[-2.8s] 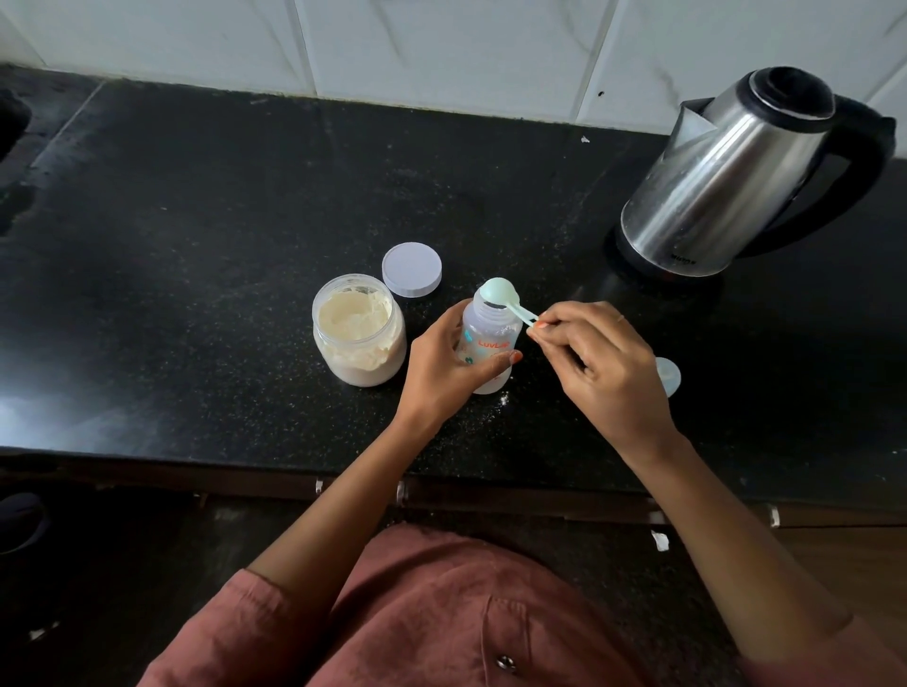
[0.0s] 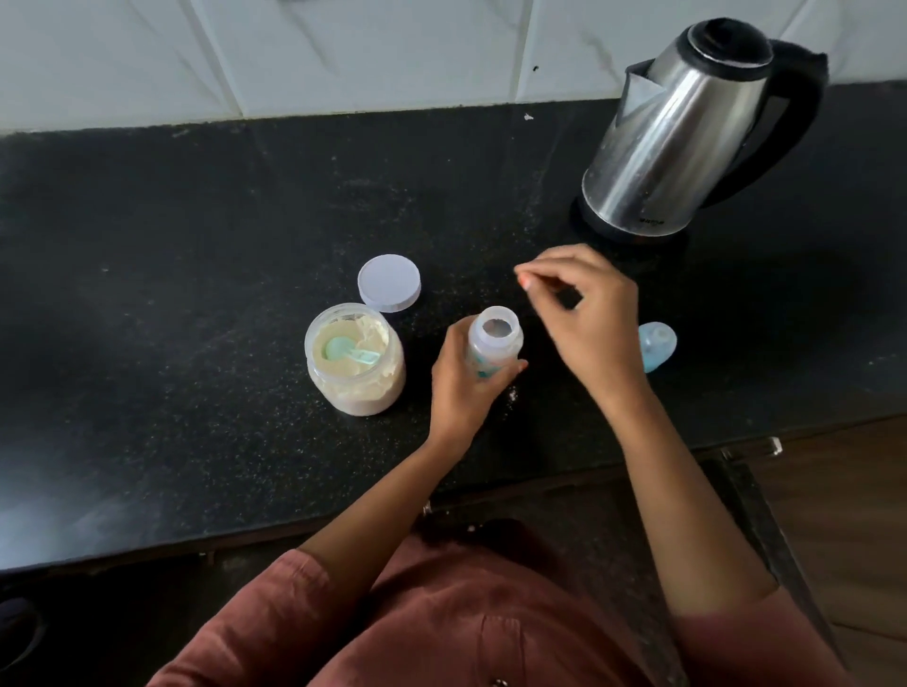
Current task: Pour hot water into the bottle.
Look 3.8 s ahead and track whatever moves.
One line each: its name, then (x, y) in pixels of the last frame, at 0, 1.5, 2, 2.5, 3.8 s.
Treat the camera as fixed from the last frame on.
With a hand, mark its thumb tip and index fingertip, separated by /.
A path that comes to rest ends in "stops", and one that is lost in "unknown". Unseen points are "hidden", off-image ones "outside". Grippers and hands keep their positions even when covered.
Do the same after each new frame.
clear baby bottle: (493, 347) (547, 234) (542, 221) (513, 223) (500, 251)
steel electric kettle with black handle: (683, 135) (696, 124) (688, 116) (705, 113) (677, 114)
left hand: (521, 364)/(484, 323) (573, 245)/(535, 205) (570, 232)/(531, 193) (542, 240)/(503, 200) (529, 265)/(491, 225)
right hand: (529, 274)/(518, 263) (796, 71)/(791, 75) (771, 75)/(774, 88) (790, 37)/(789, 18) (723, 29)/(697, 21)

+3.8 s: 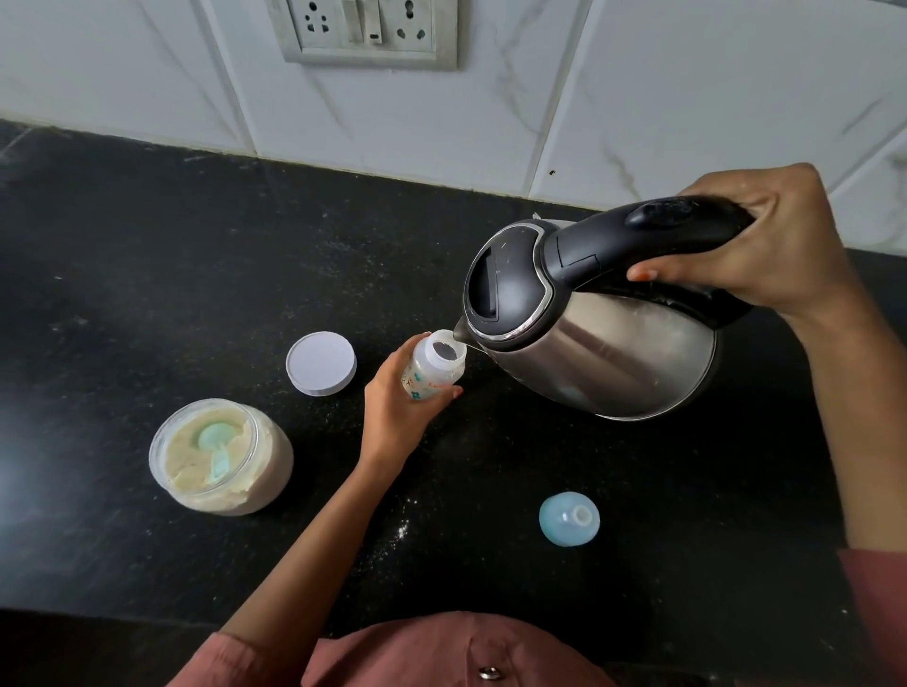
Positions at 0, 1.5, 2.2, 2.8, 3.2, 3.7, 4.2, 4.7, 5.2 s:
steel electric kettle with black handle: (588, 319) (597, 313) (601, 314) (603, 312) (606, 309) (606, 310) (610, 311) stops
right hand: (643, 249)/(643, 214) (629, 254)/(645, 204) (632, 253)/(648, 202) (632, 249)/(648, 199) (628, 259)/(651, 194) (626, 263)/(647, 197) (626, 261)/(650, 191) (641, 252)/(655, 188) (647, 254)/(657, 188)

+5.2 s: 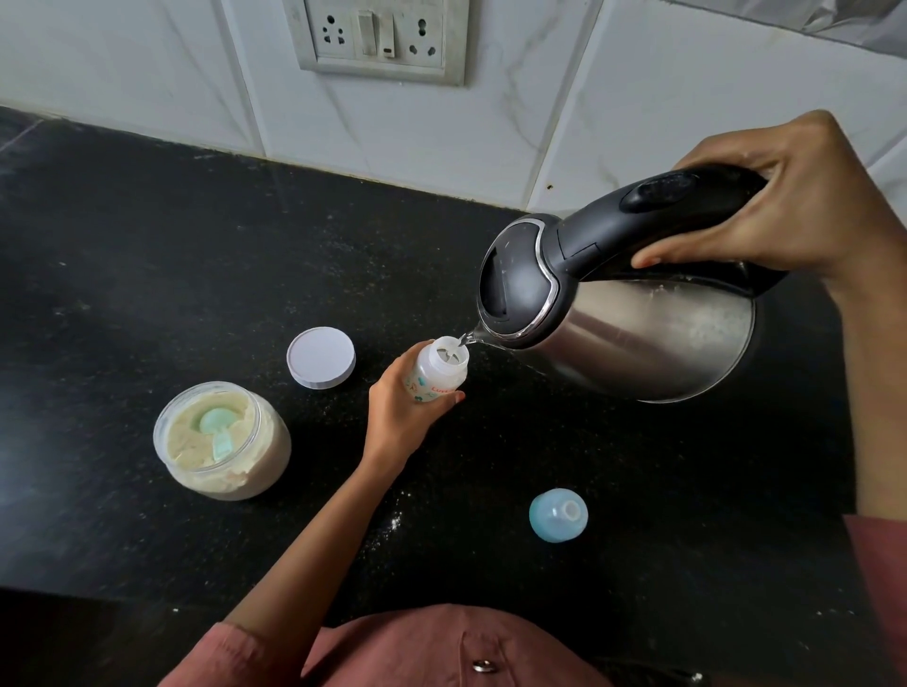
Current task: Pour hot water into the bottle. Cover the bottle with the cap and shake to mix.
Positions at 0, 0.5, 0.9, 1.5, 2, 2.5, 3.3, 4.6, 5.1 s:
clear baby bottle: (438, 370) (440, 368) (447, 366) (457, 368) (460, 374) (463, 380) (464, 434) (453, 455) (441, 461)
steel electric kettle with black handle: (611, 306) (599, 320) (607, 336) (644, 316) (654, 301) (665, 304) stops
blue bottle cap with clear dome: (558, 516) (558, 516) (558, 516) (558, 516) (558, 516) (558, 516) (558, 516) (487, 424) (460, 432)
left hand: (463, 396)/(437, 342) (467, 395)/(438, 341) (474, 390)/(446, 337) (484, 391)/(458, 336) (487, 398)/(458, 342) (487, 405)/(462, 349) (492, 460)/(463, 398) (476, 484)/(460, 422) (471, 481)/(460, 426)
right hand: (640, 250)/(649, 194) (646, 258)/(654, 215) (706, 266)/(696, 229) (766, 279)/(783, 300) (768, 281)/(784, 303) (785, 292)/(793, 305) (702, 377)/(721, 364) (457, 447)/(487, 382) (426, 440)/(475, 387)

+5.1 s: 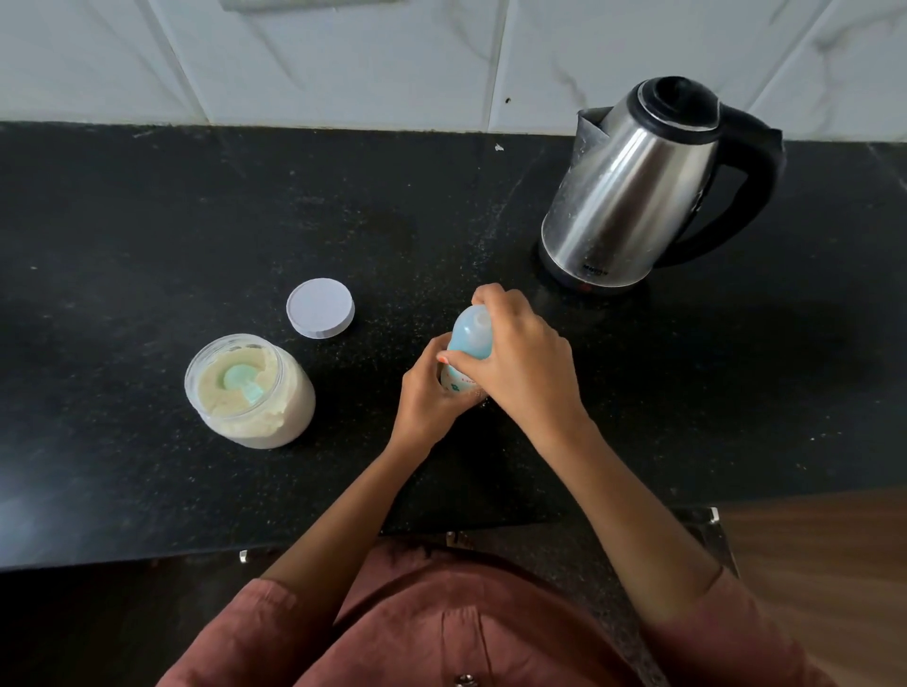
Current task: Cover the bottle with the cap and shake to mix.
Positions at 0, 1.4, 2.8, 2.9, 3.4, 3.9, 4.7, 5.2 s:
clear baby bottle: (458, 374) (461, 376) (463, 378) (463, 378) (462, 377) (463, 374) (483, 356) (465, 384)
blue bottle cap with clear dome: (472, 334) (476, 340) (476, 340) (476, 338) (477, 338) (476, 336) (530, 300) (505, 308)
left hand: (489, 386)/(468, 339) (491, 384)/(467, 336) (489, 385)/(465, 334) (490, 386)/(466, 335) (490, 385)/(465, 332) (487, 384)/(463, 329) (392, 378)/(378, 336) (395, 376)/(379, 335)
right hand: (441, 349)/(477, 292) (460, 373)/(475, 288) (456, 371)/(475, 307) (449, 369)/(474, 307) (457, 368)/(467, 314) (451, 377)/(478, 314) (484, 338)/(490, 325) (473, 350)/(463, 337)

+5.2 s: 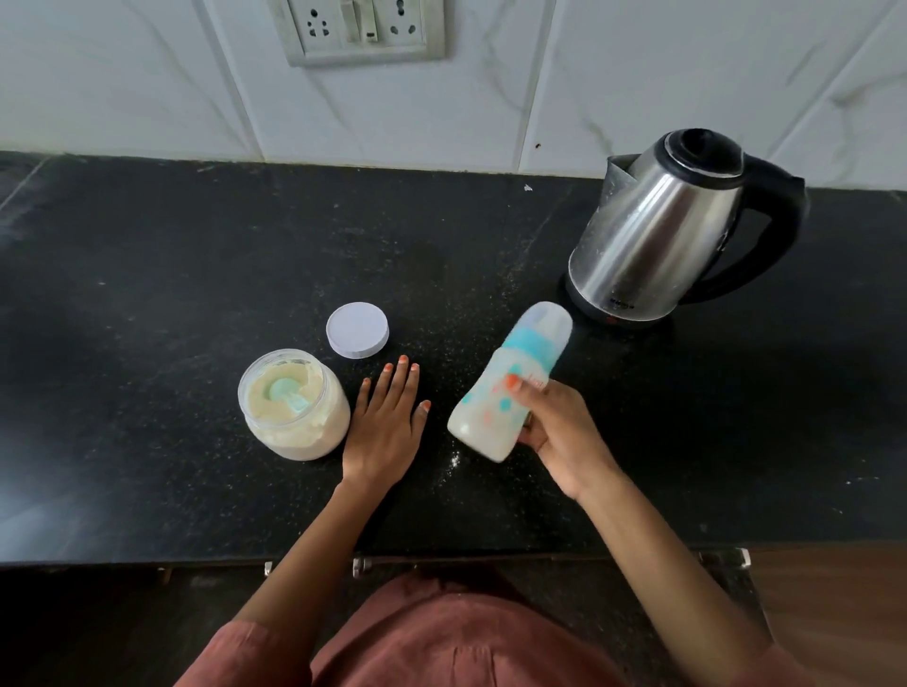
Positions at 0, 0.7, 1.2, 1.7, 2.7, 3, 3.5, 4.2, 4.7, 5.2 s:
clear baby bottle: (499, 405) (514, 396) (534, 364) (533, 389) (534, 386) (518, 409) (555, 352) (554, 351) (519, 391) (551, 353)
blue bottle cap with clear dome: (540, 334) (556, 316) (598, 308) (584, 316) (590, 319) (558, 328) (625, 306) (620, 300) (561, 314) (625, 310)
right hand: (509, 373)/(497, 361) (508, 377)/(513, 352) (550, 342)/(548, 327) (535, 356)/(543, 343) (552, 358)/(546, 341) (526, 383)/(524, 359) (564, 327)/(566, 316) (566, 324)/(566, 314) (516, 368)/(525, 343) (566, 331)/(564, 318)

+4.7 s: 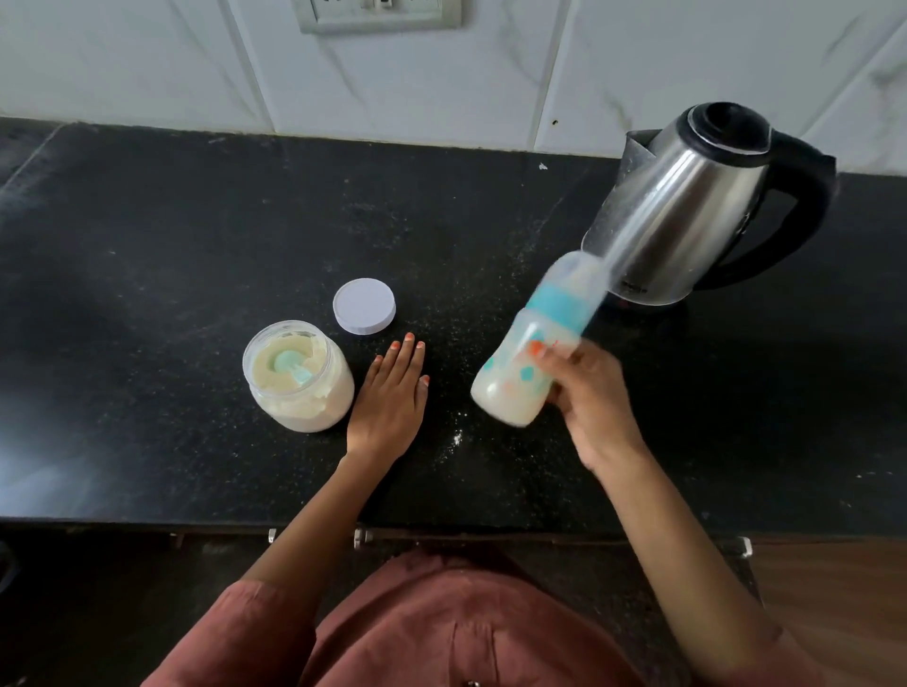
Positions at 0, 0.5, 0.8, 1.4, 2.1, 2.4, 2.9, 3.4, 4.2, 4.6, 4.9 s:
clear baby bottle: (523, 368) (557, 331) (579, 326) (554, 341) (574, 333) (538, 368) (526, 373) (542, 358) (553, 335) (523, 372) (534, 359)
blue bottle cap with clear dome: (570, 290) (636, 289) (660, 298) (620, 277) (651, 283) (593, 300) (583, 308) (599, 295) (625, 291) (577, 301) (599, 299)
right hand: (520, 344)/(531, 320) (574, 309)/(573, 297) (597, 308)/(596, 296) (569, 313)/(569, 294) (595, 301)/(596, 292) (552, 336)/(548, 323) (541, 345)/(535, 330) (560, 323)/(558, 313) (569, 308)/(564, 299) (535, 342)/(531, 325) (547, 336)/(545, 320)

